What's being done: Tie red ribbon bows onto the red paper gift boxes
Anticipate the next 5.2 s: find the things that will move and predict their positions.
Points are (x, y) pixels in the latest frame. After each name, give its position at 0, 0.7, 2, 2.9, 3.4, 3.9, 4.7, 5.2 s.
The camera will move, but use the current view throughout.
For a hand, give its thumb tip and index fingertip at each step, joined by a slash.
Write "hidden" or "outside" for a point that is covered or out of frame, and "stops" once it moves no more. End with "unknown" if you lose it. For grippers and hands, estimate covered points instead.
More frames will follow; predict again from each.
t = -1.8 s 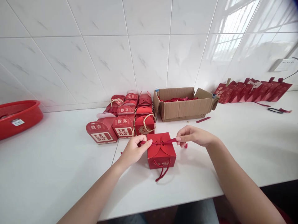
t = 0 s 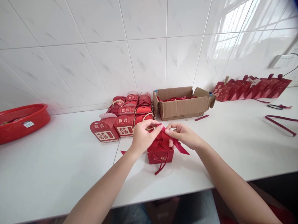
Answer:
red satin ribbon: (164, 135) (165, 135) (163, 137) (161, 137) (157, 133) (158, 134) (158, 134) (157, 137)
left hand: (163, 126)/(161, 127) (163, 128)/(162, 127) (151, 139)/(145, 145) (150, 137)/(144, 143) (150, 130)/(156, 138) (156, 118)/(161, 125) (157, 137)/(153, 139) (159, 138)/(155, 135)
right hand: (166, 132)/(168, 135) (164, 132)/(160, 134) (165, 137)/(165, 139) (162, 134)/(166, 137) (162, 138)/(162, 141) (158, 140)/(158, 145) (159, 137)/(164, 133) (158, 137)/(159, 135)

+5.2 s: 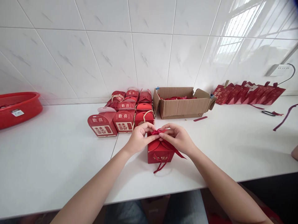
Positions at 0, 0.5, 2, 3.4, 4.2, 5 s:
red square gift box with cord handle: (160, 150) (159, 149) (155, 152) (156, 154) stops
red satin ribbon: (158, 134) (158, 133) (159, 136) (154, 143) (154, 145) (155, 145)
left hand: (160, 135)/(156, 132) (160, 135)/(156, 131) (158, 140)/(158, 140) (151, 138)/(156, 138) (151, 141)/(155, 140) (149, 145)/(153, 145)
right hand: (160, 134)/(160, 132) (161, 136)/(158, 134) (162, 140)/(160, 143) (168, 141)/(153, 143) (166, 142)/(154, 148) (167, 143)/(155, 148)

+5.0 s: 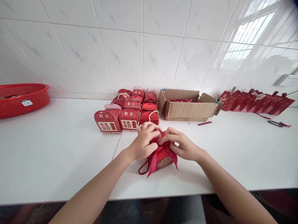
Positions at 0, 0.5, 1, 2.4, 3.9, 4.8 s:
left hand: (155, 144)/(158, 145) (156, 142)/(158, 144) (158, 143)/(158, 145) (156, 143)/(159, 144) (160, 136)/(157, 144) (166, 142)/(151, 142)
right hand: (172, 144)/(160, 148) (171, 143)/(165, 138) (169, 139)/(166, 135) (168, 139)/(165, 137) (163, 146)/(160, 147) (169, 136)/(169, 135)

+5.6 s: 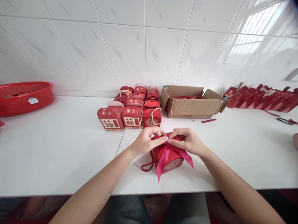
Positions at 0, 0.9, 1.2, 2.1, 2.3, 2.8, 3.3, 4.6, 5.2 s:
red satin ribbon: (167, 144) (169, 148) stops
left hand: (167, 138)/(155, 141) (170, 149)/(155, 145) (171, 146)/(155, 146) (162, 129)/(157, 143) (160, 127)/(158, 142) (162, 130)/(157, 144) (162, 141)/(156, 145) (167, 141)/(158, 148) (166, 146)/(157, 151)
right hand: (167, 141)/(168, 142) (171, 130)/(178, 132) (169, 131)/(180, 134) (177, 125)/(173, 133) (179, 124)/(174, 132) (180, 147)/(181, 143) (177, 139)/(179, 133) (168, 149)/(169, 153) (169, 150)/(169, 153)

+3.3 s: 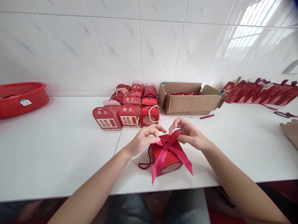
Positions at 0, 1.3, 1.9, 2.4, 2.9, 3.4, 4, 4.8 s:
left hand: (160, 140)/(153, 144) (164, 139)/(155, 147) (163, 145)/(155, 150) (163, 141)/(152, 149) (163, 135)/(164, 137) (175, 147)/(169, 148) (174, 149)/(170, 151) (173, 150)/(169, 152)
right hand: (175, 137)/(176, 130) (166, 147)/(167, 151) (166, 148)/(167, 151) (166, 151)/(167, 154) (172, 134)/(170, 137) (171, 126)/(171, 131) (172, 125)/(173, 130) (173, 135)/(173, 134)

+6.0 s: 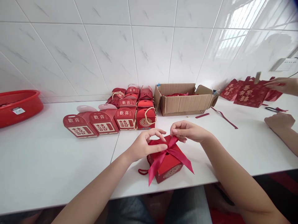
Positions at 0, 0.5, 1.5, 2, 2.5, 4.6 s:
red square gift box with cord handle: (165, 160) (167, 157) (183, 142) (210, 119) (229, 104) hidden
red satin ribbon: (167, 149) (168, 147) (186, 142) (215, 115) (235, 96) hidden
red gift box with arched flaps: (81, 124) (81, 124) (81, 124) (81, 124) (81, 124) (102, 118)
left hand: (167, 146)/(164, 145) (157, 129)/(158, 139) (144, 125)/(149, 129) (153, 128)/(154, 132) (161, 135)/(160, 138) (97, 127)/(59, 106)
right hand: (172, 132)/(173, 137) (173, 125)/(170, 132) (188, 157)/(190, 125) unknown

